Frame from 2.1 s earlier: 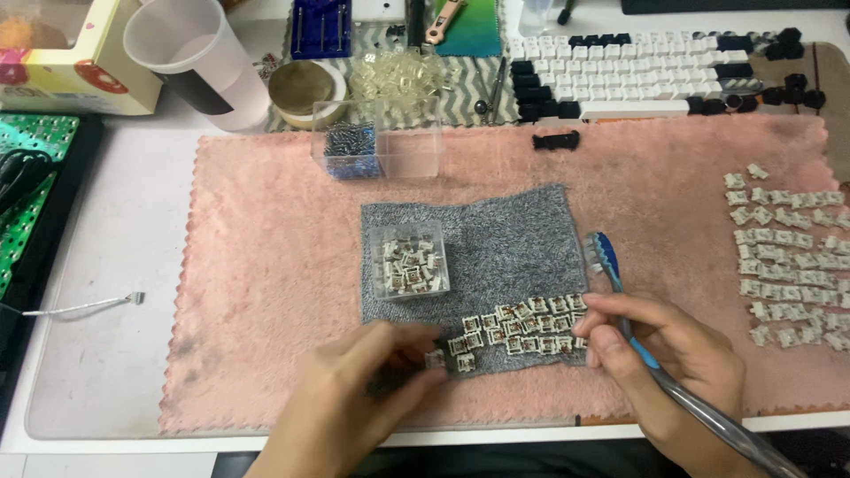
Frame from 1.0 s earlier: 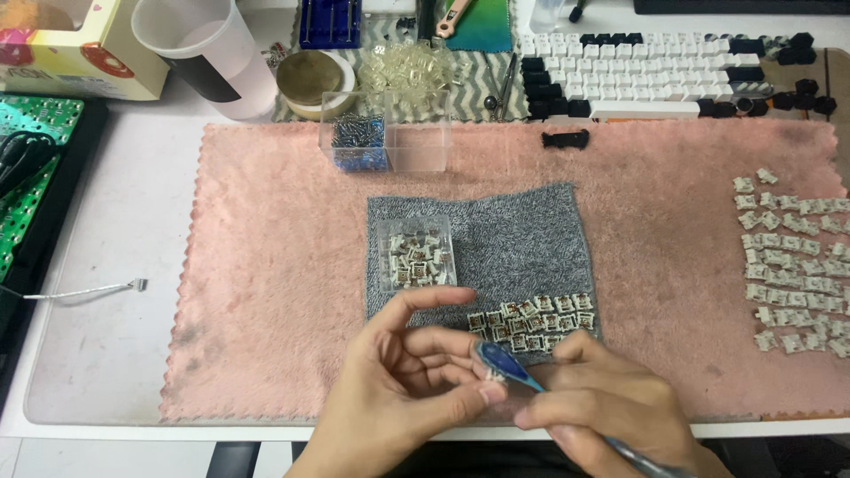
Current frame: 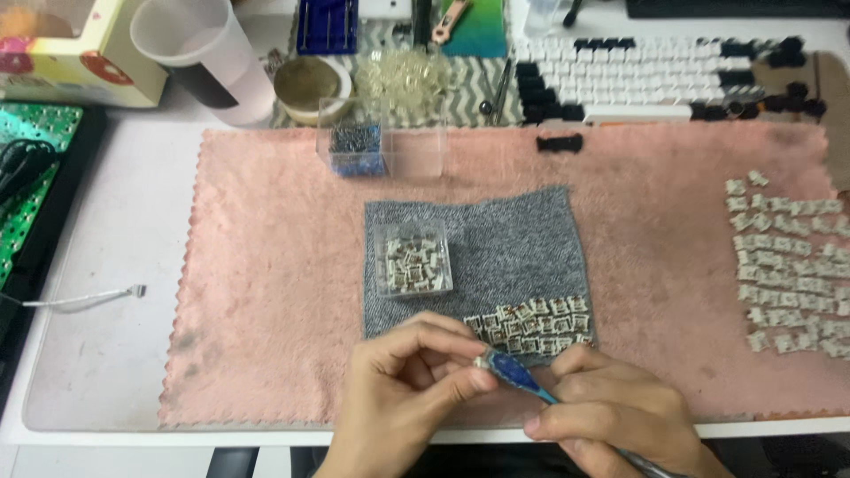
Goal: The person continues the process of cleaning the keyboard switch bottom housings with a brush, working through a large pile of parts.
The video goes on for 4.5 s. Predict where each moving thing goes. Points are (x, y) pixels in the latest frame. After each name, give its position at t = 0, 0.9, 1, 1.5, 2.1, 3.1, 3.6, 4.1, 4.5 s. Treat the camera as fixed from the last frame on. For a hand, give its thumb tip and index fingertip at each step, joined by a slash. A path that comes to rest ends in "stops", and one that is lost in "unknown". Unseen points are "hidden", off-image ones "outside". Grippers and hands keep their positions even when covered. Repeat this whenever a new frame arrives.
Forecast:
blue and gray toothbrush: (591, 429) (600, 422) (596, 419) (608, 394) (636, 386) (632, 418) (587, 442) (578, 434) (584, 431)
white switch bottom housing: (483, 361) (486, 352) (476, 339) (417, 305) hidden hidden hidden hidden hidden
white switch bottom housing: (467, 360) (467, 360) (467, 360) (467, 360) (467, 360) (483, 353) (507, 379) (499, 359) (506, 355)
left hand: (493, 381)/(482, 356) (508, 383)/(487, 349) (488, 367)/(479, 336) (422, 317)/(420, 280) (383, 276)/(380, 258) (475, 375)/(480, 314) (505, 403)/(510, 343) (506, 389)/(479, 357) (502, 383)/(489, 351)
right hand: (546, 426)/(525, 430) (566, 428)/(533, 431) (559, 428)/(524, 424) (569, 383)/(539, 372) (594, 360)/(566, 352) (578, 382)/(555, 373) (569, 464)/(539, 427) (533, 415)/(518, 402) (540, 413)/(519, 402)

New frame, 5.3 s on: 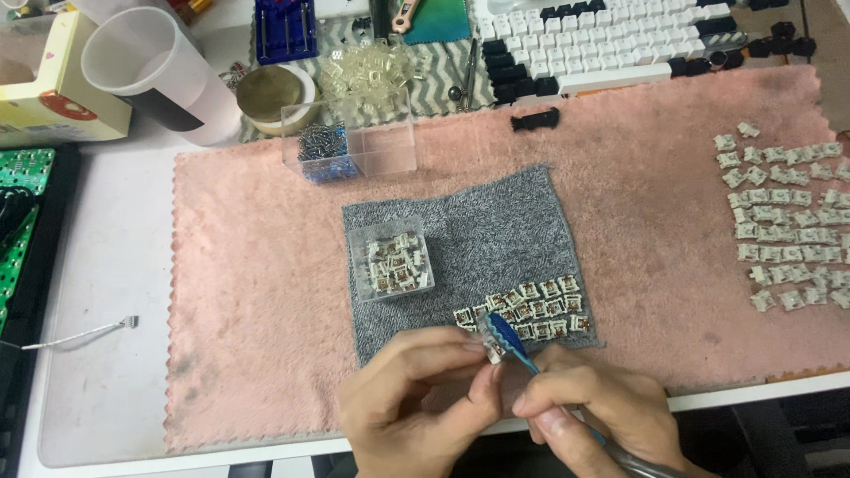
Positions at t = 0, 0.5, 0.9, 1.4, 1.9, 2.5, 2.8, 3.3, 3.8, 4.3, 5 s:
blue and gray toothbrush: (578, 418) (576, 402) (560, 389) (570, 404) (570, 418) (583, 405) (591, 411) (628, 375) (650, 352) (655, 353) (713, 351)
small clear box of switch housings: (394, 260) (394, 260) (394, 260) (394, 260) (394, 260) (394, 260) (394, 260) (394, 260) (387, 264) (373, 262) (391, 268)
white switch bottom housing: (493, 351) (475, 324) (465, 312) (483, 344) (469, 334) (483, 326) (491, 330) hidden hidden hidden hidden
left hand: (501, 367)/(479, 355) (470, 338)/(461, 303) (463, 322)/(463, 305) (497, 367)/(480, 312) (470, 349)/(468, 318) (481, 341)/(483, 314) (493, 345)/(486, 316) (373, 286)/(351, 264) (412, 305)/(332, 186) (404, 308)/(297, 179) (403, 384)/(414, 349)
right hand: (538, 411)/(519, 412) (528, 386)/(507, 389) (521, 389)/(504, 391) (529, 402)/(512, 411) (531, 435)/(505, 428) (537, 396)/(516, 398) (546, 399)/(521, 400) (572, 336)/(545, 323) (601, 311)/(576, 298) (602, 305)/(578, 295) (652, 285)/(634, 272)

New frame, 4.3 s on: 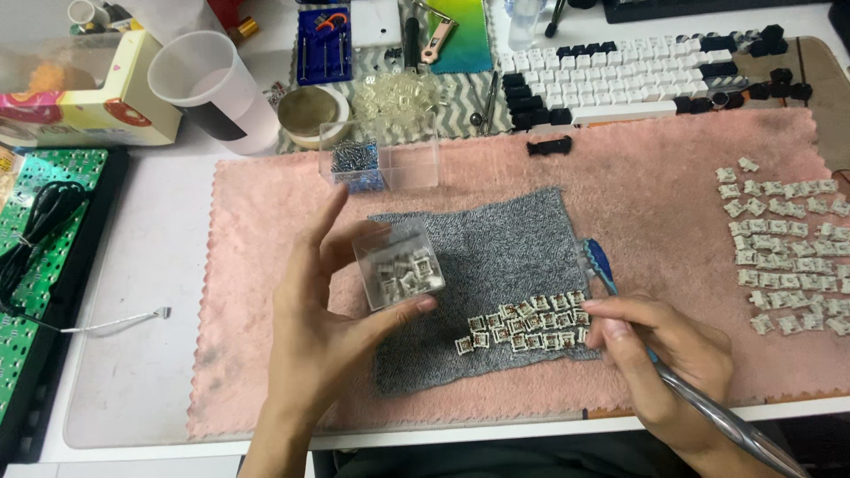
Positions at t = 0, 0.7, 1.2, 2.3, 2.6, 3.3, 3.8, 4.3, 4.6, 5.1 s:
blue and gray toothbrush: (660, 365) (715, 366) (694, 387) (608, 432) (612, 435) (614, 424) (629, 423) (620, 422) (615, 426) (616, 412)
white switch bottom housing: (464, 345) (464, 345) (459, 343) (508, 370) (508, 374) (494, 373) (507, 368) (505, 360) (501, 361) (480, 348)
left hand: (427, 309)/(340, 187) (429, 373)/(439, 344) (458, 357)/(462, 327) (504, 391)/(492, 328) (503, 388)/(484, 321) (503, 385)/(474, 320) (505, 374)/(493, 341) (504, 375)/(495, 326) (503, 383)/(493, 326) (493, 362)/(494, 327)
right hand: (611, 319)/(589, 308) (658, 302)/(641, 290) (640, 333)/(617, 318) (554, 406)/(535, 355) (559, 410)/(532, 346) (559, 411)/(510, 365) (558, 399)/(521, 351) (563, 395)/(542, 373) (556, 401)/(540, 384) (557, 396)/(536, 372)

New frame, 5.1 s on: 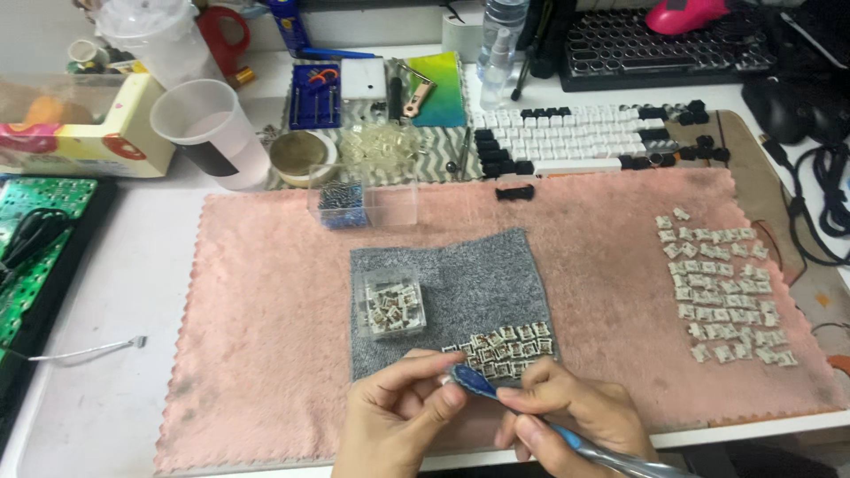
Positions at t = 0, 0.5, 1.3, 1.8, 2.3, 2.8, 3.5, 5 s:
blue and gray toothbrush: (568, 436) (568, 450) (561, 437) (617, 380) (615, 381) (604, 365) (610, 365) (608, 378)
left hand: (461, 394)/(462, 360) (470, 413)/(445, 384) (395, 317)/(374, 286) unknown
right hand: (518, 423)/(499, 401) (518, 437)/(499, 416) (517, 419)/(506, 401) (567, 349)/(557, 324) (567, 345)/(559, 318) (570, 346)/(563, 319) (584, 348)/(571, 320) (558, 344)/(541, 321)

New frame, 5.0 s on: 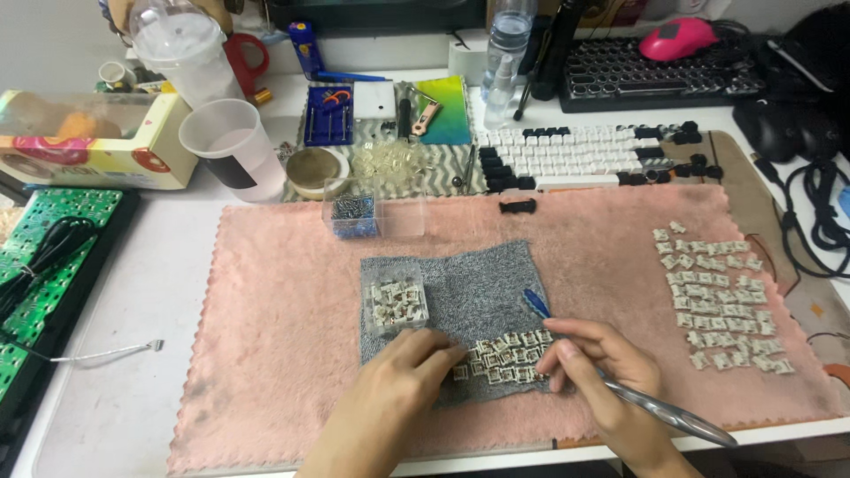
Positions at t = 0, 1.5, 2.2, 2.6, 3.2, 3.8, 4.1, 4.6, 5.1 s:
blue and gray toothbrush: (611, 381) (576, 415) (566, 403) (573, 400) (569, 403) (578, 394) (575, 399) (591, 386) (594, 384)
white switch bottom housing: (464, 356) (479, 364) (464, 367) (468, 378) (471, 370) (482, 367) (479, 365) (475, 349) (473, 352)
left hand: (446, 381)/(466, 350) (479, 374)/(471, 357) (470, 380)/(479, 375) (476, 389)/(480, 375) (482, 383)/(482, 380) (487, 379)/(483, 363) (485, 379)/(474, 359) (478, 363)/(474, 346) (480, 360)/(489, 342)
right hand: (563, 348)/(546, 327) (522, 391)/(509, 361) (512, 393)/(499, 363) (521, 398)/(502, 369) (520, 394)/(503, 365) (528, 386)/(510, 361) (523, 386)/(507, 360) (525, 370)/(507, 349) (529, 372)/(505, 352)

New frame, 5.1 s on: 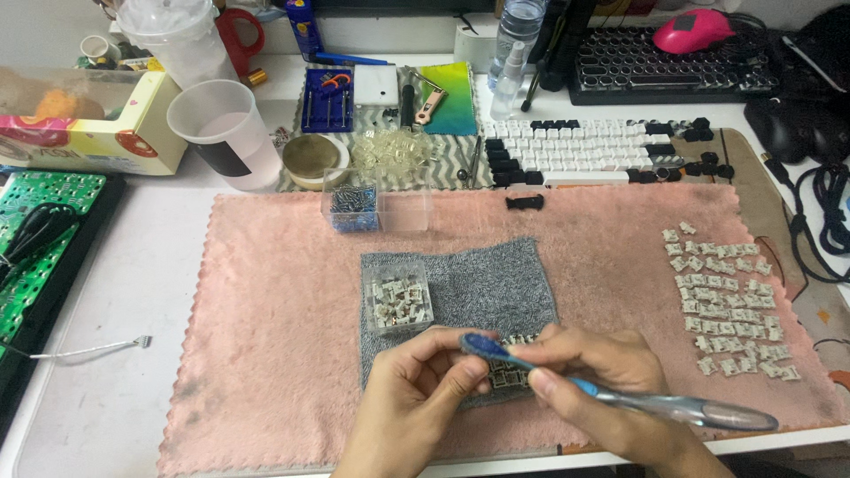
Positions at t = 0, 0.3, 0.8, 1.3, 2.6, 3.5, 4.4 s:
blue and gray toothbrush: (604, 393) (628, 404) (620, 409) (590, 413) (615, 387) (626, 404) (593, 406)
white switch bottom housing: (475, 355) (476, 362) (471, 374) (450, 370) hidden hidden hidden
white switch bottom housing: hidden hidden hidden hidden (464, 374) (466, 371) (499, 333)
left hand: (484, 364)/(493, 345) (490, 377)/(468, 365) (490, 395)/(474, 358) (482, 394)/(450, 369) (414, 302)/(391, 241) (475, 387)/(471, 355) (491, 353)/(475, 318)
right hand: (536, 378)/(511, 356) (551, 391)/(523, 368) (544, 402)/(515, 379) (526, 401)/(502, 379) (560, 365)/(543, 338) (570, 378)/(556, 347) (541, 368)/(533, 333)

